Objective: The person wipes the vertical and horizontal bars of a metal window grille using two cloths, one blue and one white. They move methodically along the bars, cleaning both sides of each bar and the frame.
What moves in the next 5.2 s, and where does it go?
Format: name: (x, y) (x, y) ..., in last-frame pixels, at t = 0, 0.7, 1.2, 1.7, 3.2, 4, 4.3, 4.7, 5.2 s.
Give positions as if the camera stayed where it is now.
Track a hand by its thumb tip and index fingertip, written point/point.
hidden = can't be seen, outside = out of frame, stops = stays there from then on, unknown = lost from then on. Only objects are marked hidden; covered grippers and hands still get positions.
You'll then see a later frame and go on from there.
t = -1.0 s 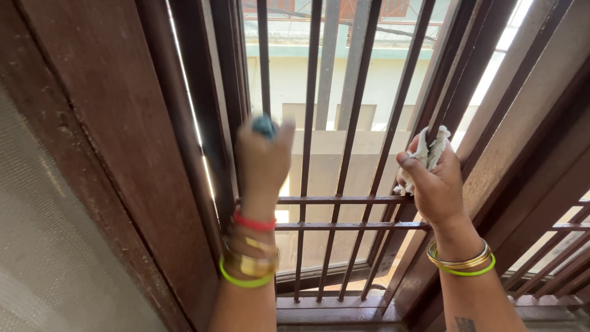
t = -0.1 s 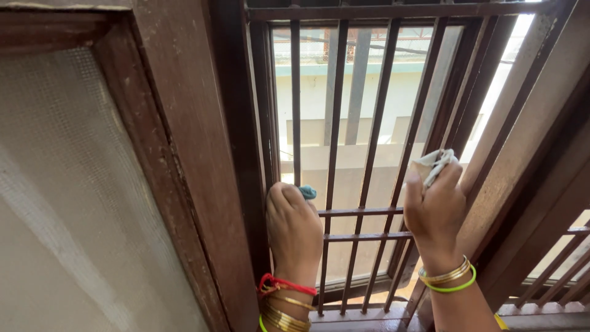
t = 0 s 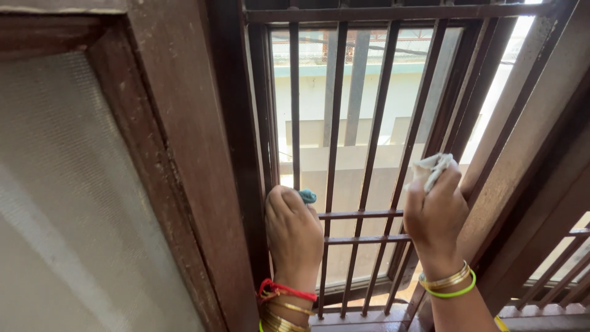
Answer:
blue cloth: (307, 196) (306, 204) (304, 204) (299, 212) (273, 215) (286, 205) (288, 208) (285, 211) (282, 209)
white cloth: (432, 170) (429, 184) (427, 182) (430, 185) (430, 184) (432, 187) (473, 210) (433, 215) (312, 230)
left hand: (304, 199)/(291, 193) (309, 206)/(292, 200) (308, 206)/(296, 203) (316, 227)/(308, 211) (277, 234)/(272, 217) (288, 233)/(286, 210) (288, 230)/(287, 211) (285, 232)/(285, 214) (288, 232)/(282, 217)
right hand: (423, 179)/(433, 167) (414, 193)/(446, 174) (411, 197)/(447, 170) (417, 196)/(448, 171) (416, 195)/(448, 170) (432, 204)/(446, 173) (474, 219)/(482, 206) (427, 233)/(426, 216) (316, 243)/(316, 214)

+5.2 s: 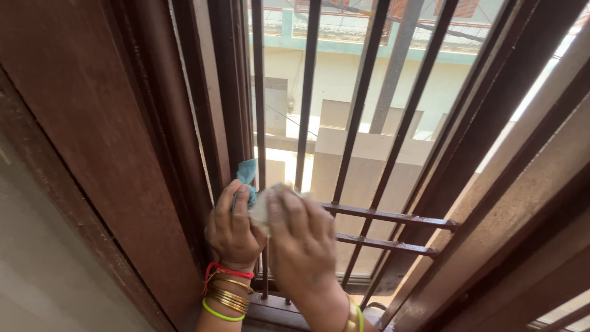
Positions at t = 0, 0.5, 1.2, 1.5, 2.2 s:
white cloth: (268, 207) (362, 211) (427, 170) (439, 144) (490, 62)
right hand: (271, 222)/(274, 190) (371, 232)/(375, 211) (421, 192)/(447, 160) (426, 161)/(434, 141) (463, 77)/(479, 52)

